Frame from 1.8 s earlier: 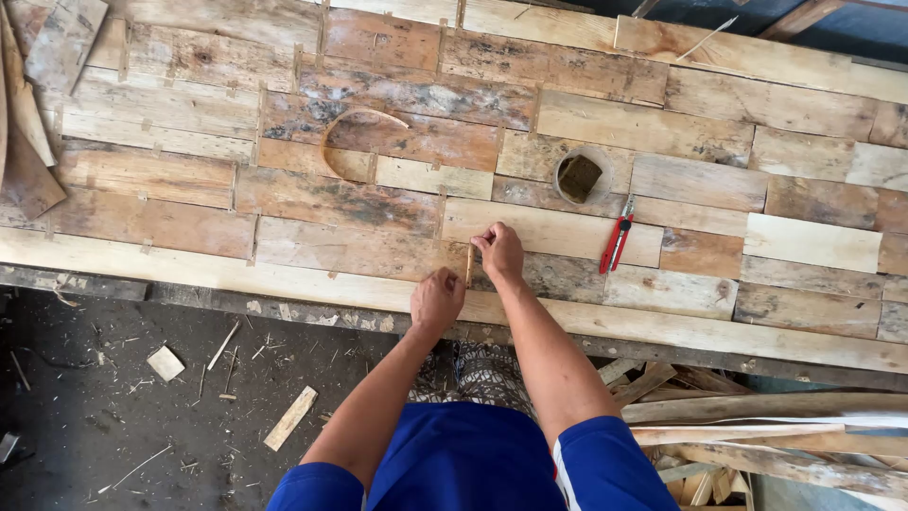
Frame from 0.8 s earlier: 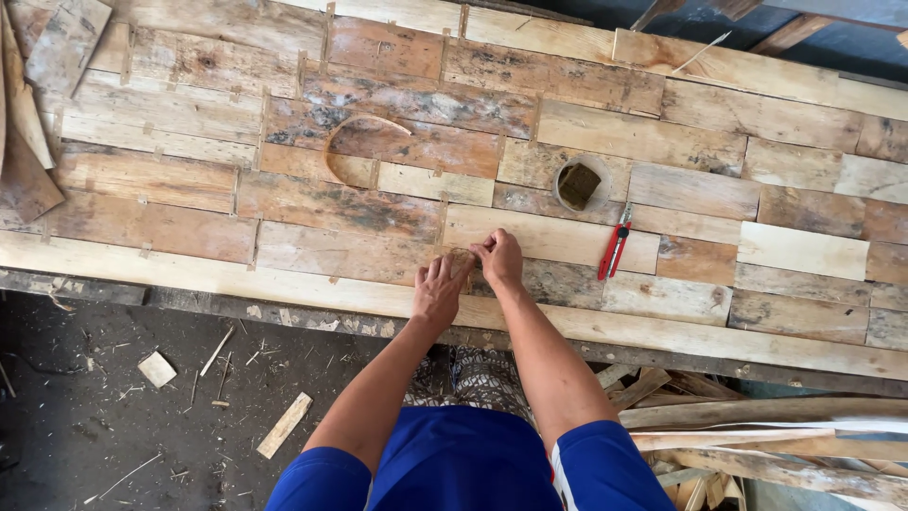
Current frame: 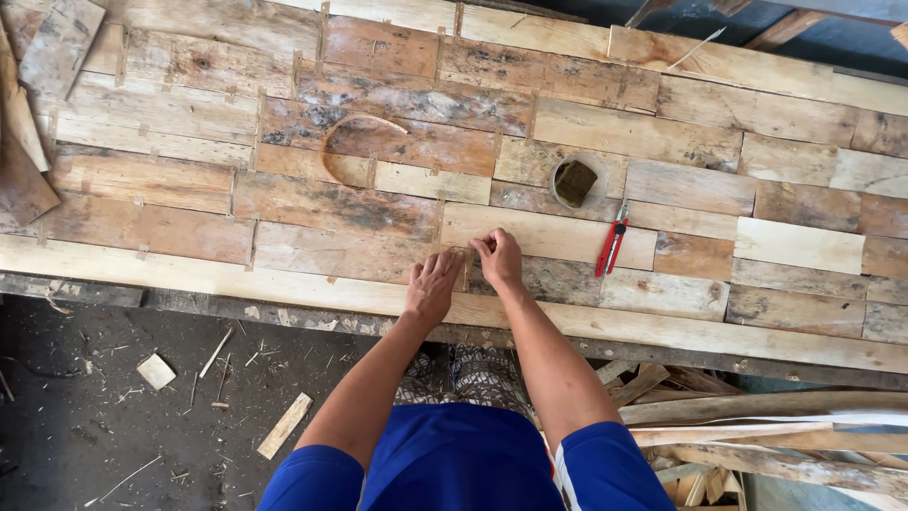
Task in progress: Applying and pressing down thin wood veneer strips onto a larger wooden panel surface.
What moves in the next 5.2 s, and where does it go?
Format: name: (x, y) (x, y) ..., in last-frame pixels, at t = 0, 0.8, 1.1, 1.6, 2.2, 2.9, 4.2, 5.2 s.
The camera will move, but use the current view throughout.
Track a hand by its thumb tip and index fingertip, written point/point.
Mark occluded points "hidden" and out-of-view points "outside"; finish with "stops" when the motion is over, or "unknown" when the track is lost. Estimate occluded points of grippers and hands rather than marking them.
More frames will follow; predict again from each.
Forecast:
right hand: (471, 240)/(485, 244) (464, 245)/(485, 259) (462, 254)/(486, 261) (463, 267)/(484, 261) (461, 276)/(486, 259) (460, 282)/(485, 258) (462, 278)/(485, 266) (464, 247)/(487, 263)

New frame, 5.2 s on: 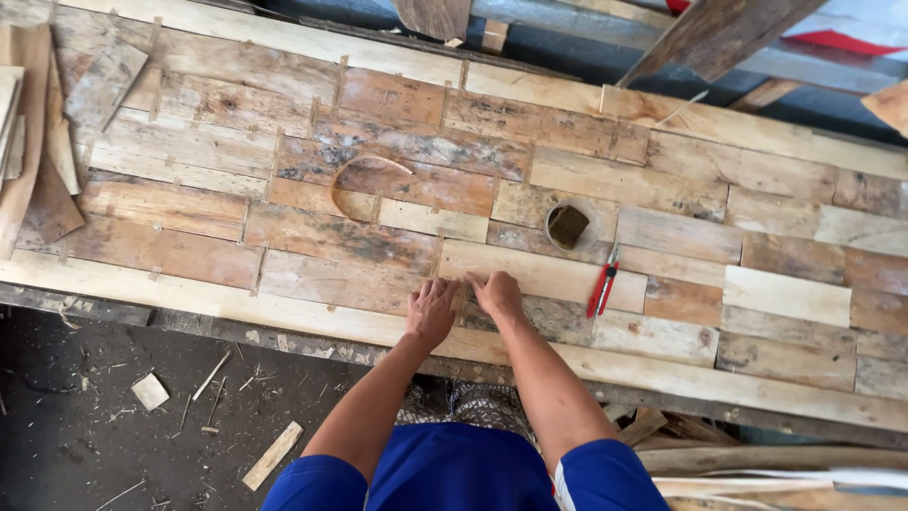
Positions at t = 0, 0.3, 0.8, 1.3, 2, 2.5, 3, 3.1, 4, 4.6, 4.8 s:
long curled brown veneer tape strip: (349, 162) (349, 162) (349, 162) (349, 162) (369, 207) (419, 250) (516, 254) (521, 252) (549, 241) stops
left hand: (454, 313)/(456, 281) (453, 313)/(455, 282) (435, 295)/(433, 293) (371, 250)/(368, 228) (407, 259)/(413, 255) (472, 266)/(467, 266) (534, 256)/(529, 260) (536, 254)/(532, 255) (553, 242)/(544, 243) stops
right hand: (465, 275)/(487, 292) (462, 283)/(488, 301) (474, 290)/(480, 296) (476, 280)/(481, 282) (415, 261)/(422, 242) (494, 260)/(500, 254) (563, 253)/(558, 248) (565, 252)/(560, 246) (580, 227)/(598, 224) (562, 228)/(583, 229) (567, 224)/(583, 230)

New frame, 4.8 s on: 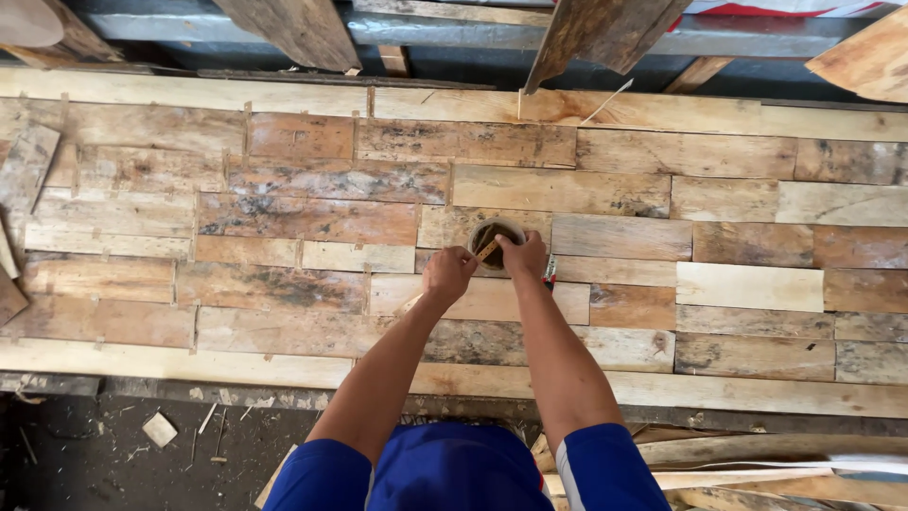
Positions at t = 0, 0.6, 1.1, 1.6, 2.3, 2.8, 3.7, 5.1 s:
long curled brown veneer tape strip: (463, 267) (367, 293) (358, 364) (374, 399) (378, 410) (382, 410) (380, 416) (351, 418)
left hand: (477, 260)/(471, 263) (377, 286)/(380, 286) (367, 358)/(370, 358) (387, 388)/(384, 396) (389, 398)/(387, 406) (389, 398)/(387, 408) (389, 399)/(386, 407) (358, 355)/(357, 357)
right hand: (498, 235)/(519, 237) (457, 260)/(461, 256) (394, 319)/(397, 319) (388, 350)/(395, 347) (385, 362)/(395, 357) (391, 353)/(407, 351) (387, 370)/(408, 353) (396, 364)/(415, 345)

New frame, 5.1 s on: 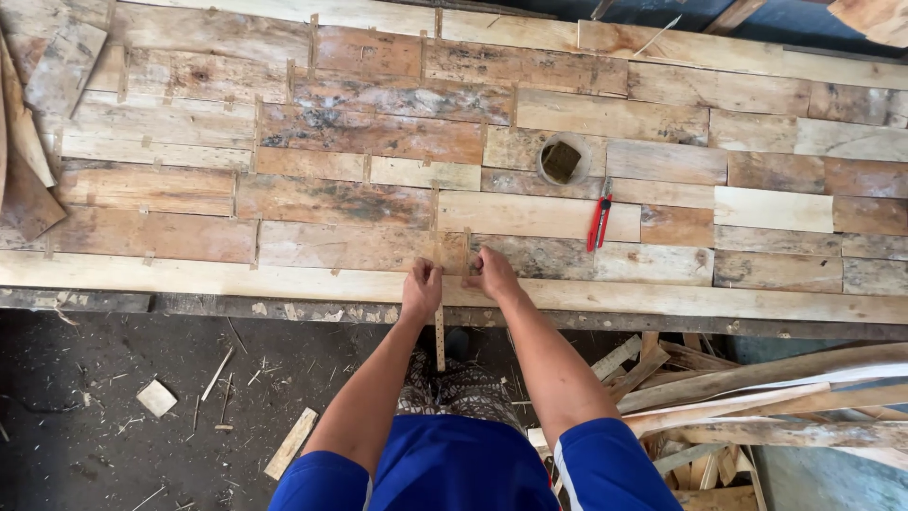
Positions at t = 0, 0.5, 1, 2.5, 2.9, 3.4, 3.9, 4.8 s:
long curled brown veneer tape strip: (440, 319) (440, 321) (441, 322) (427, 305) (451, 303) (511, 278) (552, 207) (542, 187)
left hand: (439, 266)/(435, 271) (442, 267)/(437, 272) (446, 269)/(440, 275) (429, 267)/(428, 268) (464, 264)/(465, 258) (532, 234)/(521, 226) (548, 213)/(541, 228) (547, 191)/(532, 204)
right hand: (461, 286)/(480, 267) (466, 276)/(481, 272) (462, 270)/(486, 269) (468, 268)/(483, 276) (479, 271)/(485, 276) (532, 228)/(531, 236) (569, 184)/(575, 179) (542, 185)/(579, 173)

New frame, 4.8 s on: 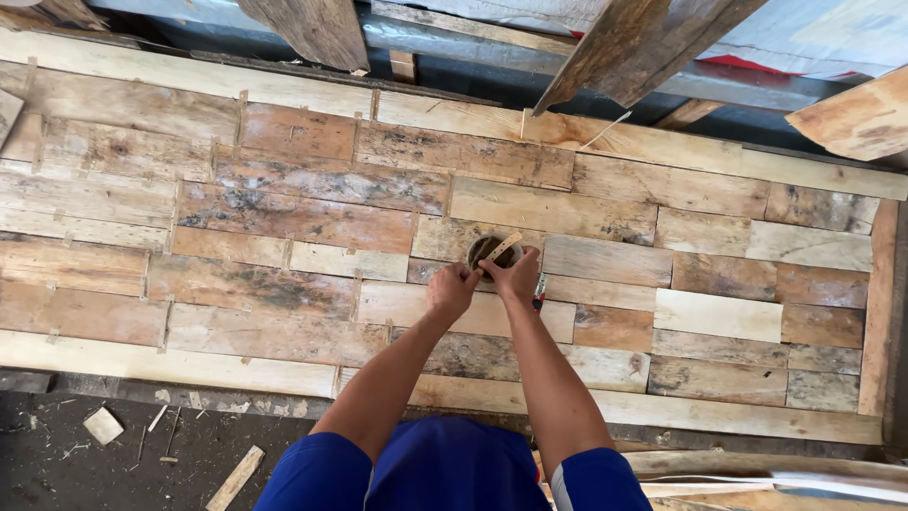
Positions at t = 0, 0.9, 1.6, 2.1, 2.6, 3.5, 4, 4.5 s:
long curled brown veneer tape strip: (480, 264) (459, 284) (442, 290) (413, 282) (413, 290) stops
left hand: (481, 272)/(467, 283) (440, 300)/(427, 316) (425, 310)/(420, 318) (405, 311)/(406, 322) stops
right hand: (480, 260)/(523, 249) (503, 246)/(521, 254) (474, 247)/(480, 248) (420, 238)/(426, 235) (417, 237)/(426, 236) (421, 233)/(440, 235) (416, 250)/(434, 235) (417, 249)/(437, 235)

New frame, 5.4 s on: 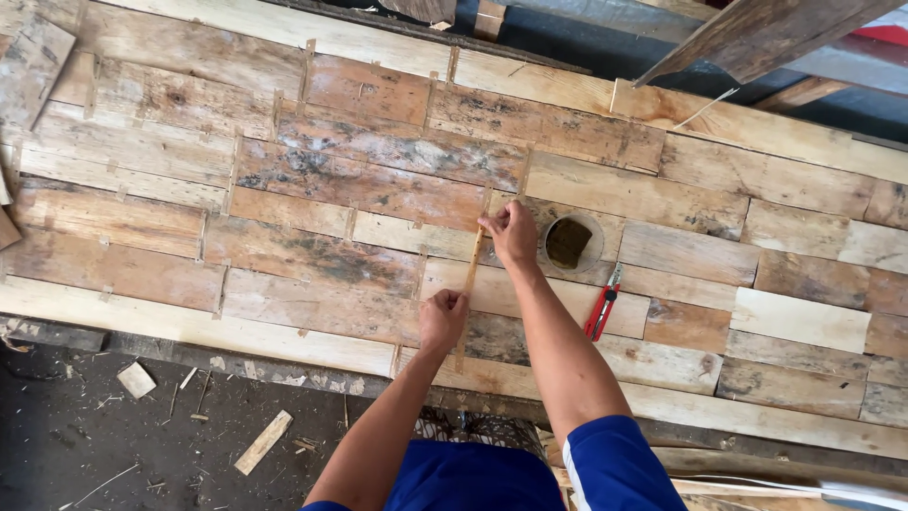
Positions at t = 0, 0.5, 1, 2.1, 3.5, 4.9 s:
long curled brown veneer tape strip: (471, 275) (471, 275) (470, 278) (470, 286) (424, 242) (414, 224)
left hand: (466, 293)/(463, 301) (466, 295)/(462, 301) (467, 296)/(463, 301) (467, 295)/(463, 299) (421, 249)/(421, 254) (412, 232)/(413, 239)
right hand: (479, 217)/(502, 219) (478, 220)/(506, 217) (475, 235)/(504, 220) (466, 272)/(495, 219) (427, 221)/(454, 178) (431, 200)/(449, 160)

